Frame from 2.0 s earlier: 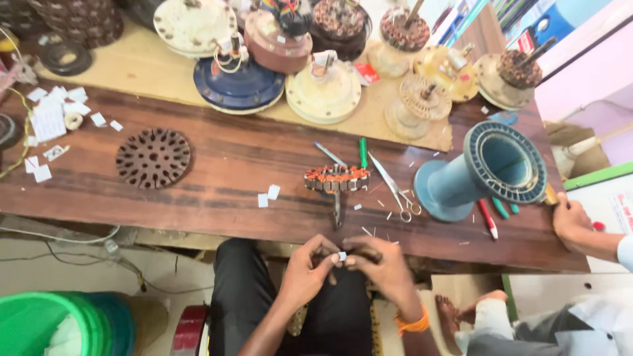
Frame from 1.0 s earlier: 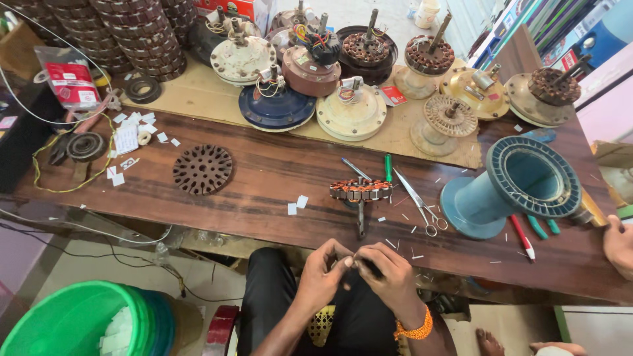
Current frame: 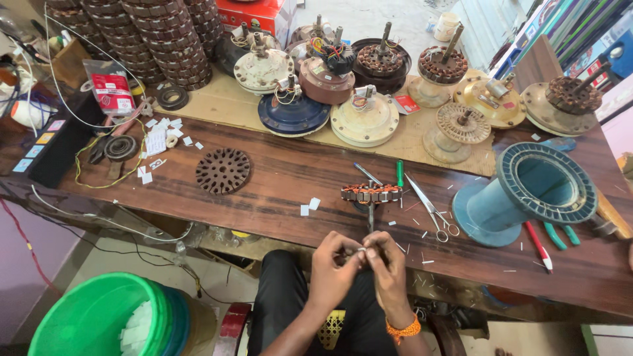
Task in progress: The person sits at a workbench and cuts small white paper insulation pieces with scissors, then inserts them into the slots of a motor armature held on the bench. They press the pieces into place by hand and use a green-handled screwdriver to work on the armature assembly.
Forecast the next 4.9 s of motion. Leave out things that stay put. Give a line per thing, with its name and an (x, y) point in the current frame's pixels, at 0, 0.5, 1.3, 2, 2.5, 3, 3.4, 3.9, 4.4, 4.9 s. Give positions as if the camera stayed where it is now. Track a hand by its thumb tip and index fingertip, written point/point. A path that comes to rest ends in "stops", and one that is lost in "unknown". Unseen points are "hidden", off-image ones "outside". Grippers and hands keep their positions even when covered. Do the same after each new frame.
small white paper piece: (361, 251) (362, 253) (351, 271) (354, 267) (337, 286) (355, 295) (374, 299) (396, 304) (428, 299) (439, 285)
left hand: (361, 256)/(359, 249) (354, 257)/(352, 250) (347, 270)/(344, 269) (345, 274)/(347, 266) (329, 290)/(328, 280) (353, 304)/(347, 290) (354, 288)/(347, 273) (369, 233)/(377, 198) (391, 212)/(394, 165) (389, 196)/(396, 154)
right hand: (366, 250)/(366, 247) (365, 256)/(365, 248) (355, 275)/(359, 267) (359, 268)/(359, 261) (340, 290)/(344, 280) (361, 292)/(360, 290) (363, 288)/(351, 287) (400, 308)/(398, 294) (431, 303)/(431, 296) (440, 289)/(441, 285)

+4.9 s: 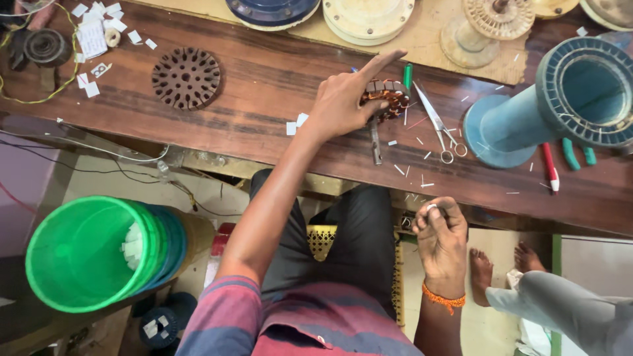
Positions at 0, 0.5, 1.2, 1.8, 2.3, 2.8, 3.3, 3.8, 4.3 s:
copper-wound motor armature: (376, 101) (378, 117) (376, 110) (374, 108) (372, 118) (368, 116) (365, 121) (364, 130) (372, 122)
small white paper piece: (431, 207) (442, 177) (386, 121) (386, 112) (396, 106) (379, 106) (377, 113) (374, 133) (377, 121)
left hand: (385, 107)/(399, 47) (384, 118)/(395, 47) (380, 112)/(387, 78) (377, 102)/(387, 74) (375, 113)/(383, 87) (372, 114)/(378, 88) (365, 125)/(377, 98) (368, 134)/(379, 108) (373, 128)/(375, 105)
right hand: (432, 211)/(434, 206) (443, 177)/(452, 171) (390, 120)/(395, 118) (390, 113)/(396, 109) (405, 107)/(415, 101) (388, 109)/(387, 102) (384, 119)/(386, 107) (384, 135)/(384, 125) (384, 128)/(384, 123)

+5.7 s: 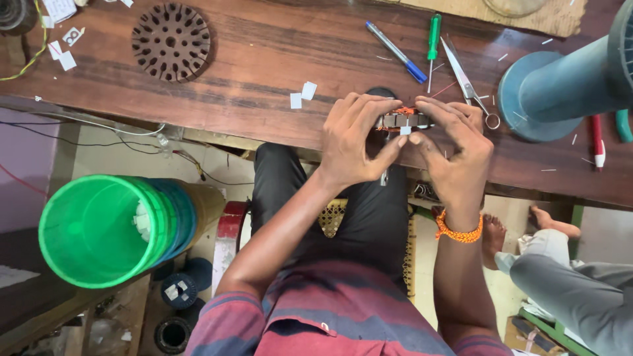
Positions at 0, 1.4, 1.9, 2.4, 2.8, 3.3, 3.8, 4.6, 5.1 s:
copper-wound motor armature: (394, 119) (393, 107) (392, 118) (396, 105) stops
green-handled screwdriver: (432, 51) (432, 51) (432, 51) (523, 86) (509, 135) (469, 140) (443, 132) (448, 132) (479, 110)
small white paper piece: (405, 131) (400, 115) (397, 146) (398, 123) (400, 123) (394, 119) (394, 120) (386, 121) hidden
left hand: (402, 138)/(394, 103) (396, 121)/(389, 89) (393, 151)/(392, 119) (395, 127)/(392, 96) (401, 126)/(395, 91) (397, 123)/(387, 86) (393, 127)/(387, 94) (389, 126)/(379, 95) (395, 133)/(386, 106)
right hand: (407, 139)/(422, 104) (497, 100)/(474, 102) (422, 40)/(453, 14) (521, 83)/(521, 73) (498, 134)/(509, 113) (448, 128)/(474, 119) (424, 120)/(442, 115) (415, 120)/(433, 113) (456, 110)/(495, 78)

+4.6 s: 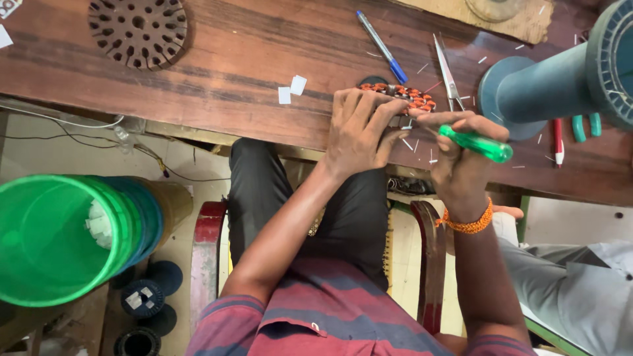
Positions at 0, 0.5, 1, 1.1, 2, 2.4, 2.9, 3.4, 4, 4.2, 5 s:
green-handled screwdriver: (455, 136) (489, 124) (545, 166) (526, 168) (474, 142) (506, 121) (419, 75) stops
small white paper piece: (284, 95) (284, 95) (284, 95) (284, 95) (284, 95) (284, 95) (286, 97) (288, 99) (262, 147) (277, 161) (329, 211)
left hand: (407, 131)/(403, 101) (415, 139)/(410, 112) (410, 150)/(416, 119) (411, 152)/(417, 121) (408, 159)/(415, 118) (364, 134)/(361, 96) (327, 81)/(328, 52) (292, 105)/(293, 72) (265, 157)/(270, 142) (275, 176)/(285, 165) (333, 221)/(329, 217)
right hand: (441, 128)/(461, 122) (482, 120)/(519, 90) (551, 168)/(559, 152) (529, 171)/(538, 159) (469, 148)/(472, 140) (497, 118)/(504, 110) (448, 91)/(449, 92) (455, 125)/(468, 118) (486, 162)/(493, 154) (462, 178)/(459, 172) (341, 226)/(338, 221)

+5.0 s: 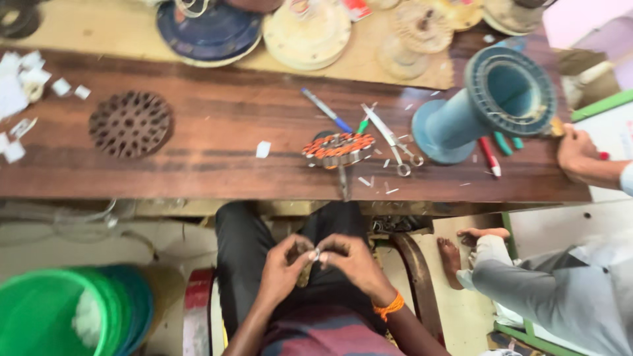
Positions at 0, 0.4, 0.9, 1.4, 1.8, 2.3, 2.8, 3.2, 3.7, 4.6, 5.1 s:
steel scissors: (390, 139) (390, 139) (390, 139) (386, 141) (398, 167) (450, 208) (355, 251) (349, 254) (348, 248) (369, 232) (367, 238)
small white paper piece: (316, 254) (306, 246) (312, 258) (305, 239) (311, 249) (315, 235) (344, 217) (335, 225) (332, 220) (322, 264) (325, 258)
left hand: (315, 254)/(311, 251) (306, 250)/(310, 241) (328, 264)/(324, 261) (312, 238)/(313, 214) (316, 241)/(321, 244) (304, 238)/(309, 232) (340, 216)/(339, 214) (327, 222)/(326, 222) (321, 218)/(320, 217) (319, 266)/(317, 257) (327, 261)/(327, 256)
right hand: (322, 256)/(318, 253) (314, 248)/(320, 243) (398, 174)/(407, 165) (404, 167)/(414, 147) (405, 203)/(418, 179) (397, 224)/(402, 202) (351, 312)/(329, 271) (350, 313)/(330, 280) (347, 305)/(331, 281) (331, 261)/(330, 242) (328, 262)/(331, 247)

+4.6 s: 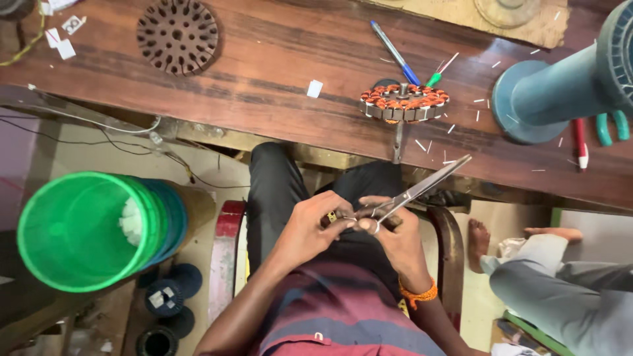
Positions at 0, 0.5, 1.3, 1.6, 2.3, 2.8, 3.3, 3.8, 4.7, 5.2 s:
steel scissors: (405, 198) (403, 205) (381, 204) (368, 216) (365, 213) (365, 214) (401, 202) (392, 210) (387, 232) (389, 231)
small white paper piece: (349, 220) (354, 216) (370, 187) (358, 175) (350, 179) (349, 182) (357, 174) (375, 180) (378, 191) (382, 191)
left hand: (349, 223)/(349, 213) (358, 220)/(359, 215) (365, 183)/(370, 170) (355, 168)/(357, 164) (346, 172)/(345, 166) (346, 173)/(346, 169) (344, 173)/(347, 168) (367, 181)/(371, 167) (371, 185)/(374, 182) (376, 183)/(377, 185)
right hand: (362, 220)/(364, 200) (358, 220)/(364, 206) (359, 247)/(352, 218) (362, 277)/(343, 238) (365, 273)/(349, 239) (366, 271)/(354, 245) (376, 253)/(372, 229) (370, 261)/(365, 230) (375, 290)/(362, 255) (378, 289)/(365, 254)

